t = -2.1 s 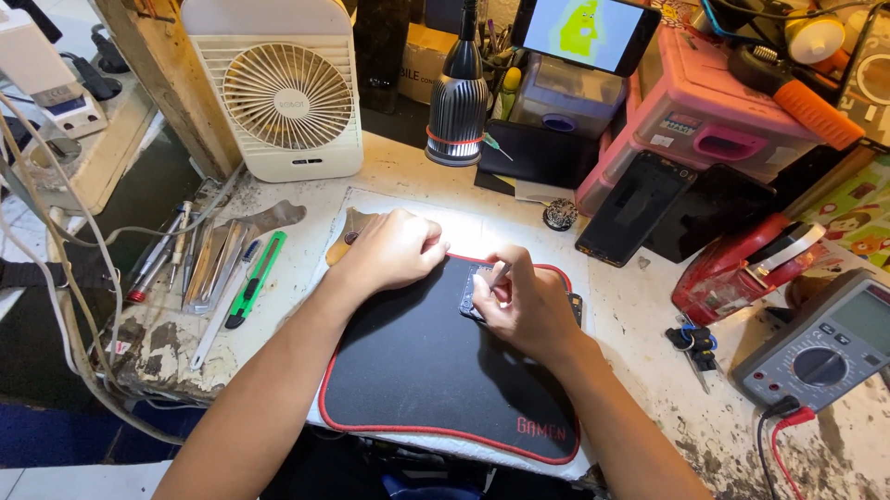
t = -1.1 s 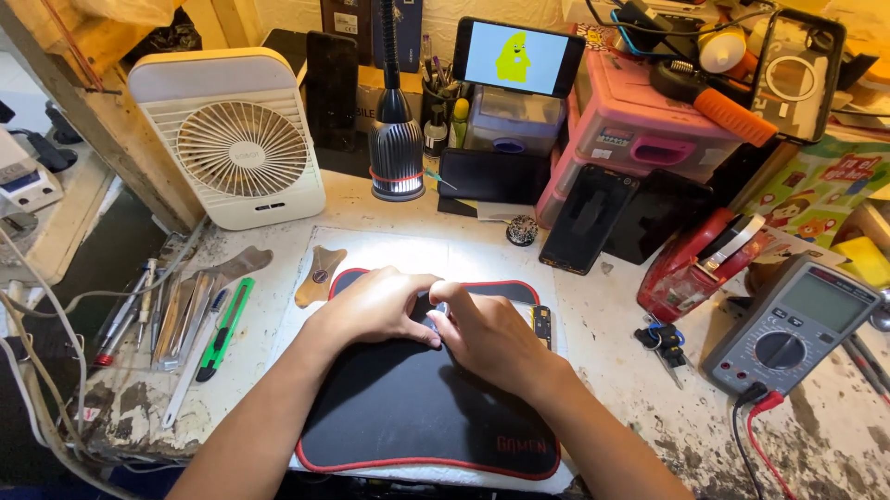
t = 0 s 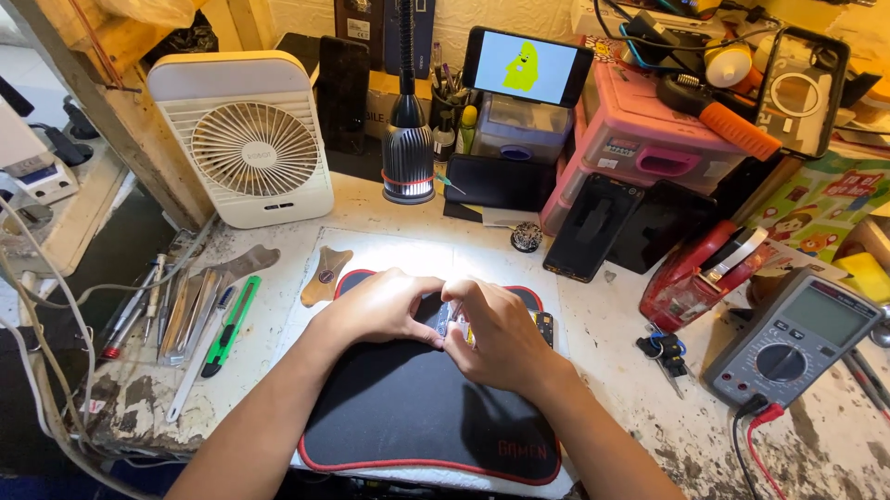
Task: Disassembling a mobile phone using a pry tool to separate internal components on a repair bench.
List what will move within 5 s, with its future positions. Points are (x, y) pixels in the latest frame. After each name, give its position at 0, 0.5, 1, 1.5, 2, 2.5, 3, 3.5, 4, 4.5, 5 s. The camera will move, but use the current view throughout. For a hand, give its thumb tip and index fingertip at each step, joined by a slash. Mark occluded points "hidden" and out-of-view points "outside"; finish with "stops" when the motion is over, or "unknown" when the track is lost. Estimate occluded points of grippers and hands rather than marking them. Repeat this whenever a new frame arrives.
slim metal pry tool: (452, 312) (455, 310) (451, 320) (454, 315) (460, 310) (468, 301) (471, 296) (461, 302) (459, 302) (447, 310) (438, 311)
left hand: (445, 347)/(444, 301) (447, 346)/(444, 303) (431, 348)/(444, 311) (439, 344)/(437, 316) (441, 340)/(451, 311) (437, 344)/(447, 322) (425, 308)/(426, 310) (422, 304)/(428, 305) (425, 305)/(429, 302) (442, 353)/(436, 307) (435, 346)/(431, 307)
right hand: (448, 327)/(446, 299) (452, 324)/(446, 295) (433, 330)/(446, 305) (450, 328)/(450, 301) (446, 324)/(452, 294) (461, 313)/(461, 285) (460, 308)/(470, 283) (452, 312)/(454, 291) (449, 315)/(450, 293) (439, 321)/(439, 302) (433, 324)/(430, 301)

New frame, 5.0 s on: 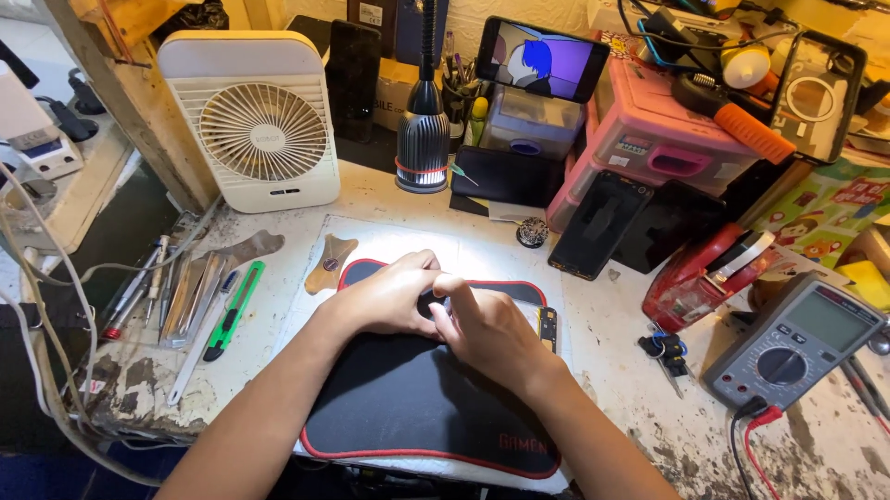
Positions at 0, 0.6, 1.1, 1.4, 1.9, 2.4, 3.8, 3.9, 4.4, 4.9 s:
slim metal pry tool: (448, 303) (453, 304) (455, 308) (459, 309) (453, 305) (452, 306) (496, 290) (496, 289) (494, 292) (476, 306)
left hand: (441, 338)/(438, 299) (447, 341)/(441, 299) (445, 335)/(444, 304) (449, 339)/(447, 303) (431, 318)/(445, 294) (434, 281)/(432, 283) (427, 274)/(429, 277) (426, 272)/(430, 274) (425, 272)/(431, 272) (462, 349)/(454, 296)
right hand: (441, 316)/(440, 293) (438, 317)/(446, 291) (452, 323)/(449, 295) (457, 319)/(452, 295) (444, 320)/(449, 290) (449, 320)/(445, 291) (486, 307)/(491, 283) (484, 305)/(489, 282) (482, 305)/(486, 282) (480, 324)/(469, 297)

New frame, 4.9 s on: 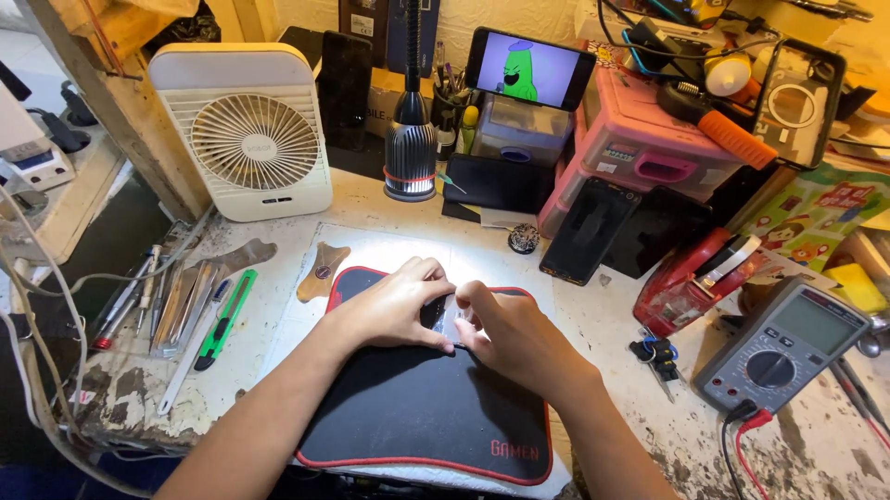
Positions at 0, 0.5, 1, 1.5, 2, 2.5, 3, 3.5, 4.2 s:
slim metal pry tool: (466, 312) (474, 303) (481, 298) (481, 298) (482, 298) (482, 296) (486, 295) stops
left hand: (453, 356)/(445, 302) (423, 281)/(416, 281) (375, 238)/(371, 257) (374, 220)/(384, 227) (319, 190)/(330, 193) (313, 189)/(323, 191) (375, 231)/(381, 234) (429, 333)/(435, 325) (429, 323)/(424, 320)
right hand: (470, 331)/(458, 303) (469, 326)/(465, 296) (469, 320)/(469, 287) (468, 324)/(468, 285) (472, 324)/(468, 285) (467, 321)/(470, 284) (477, 316)/(476, 285) stops

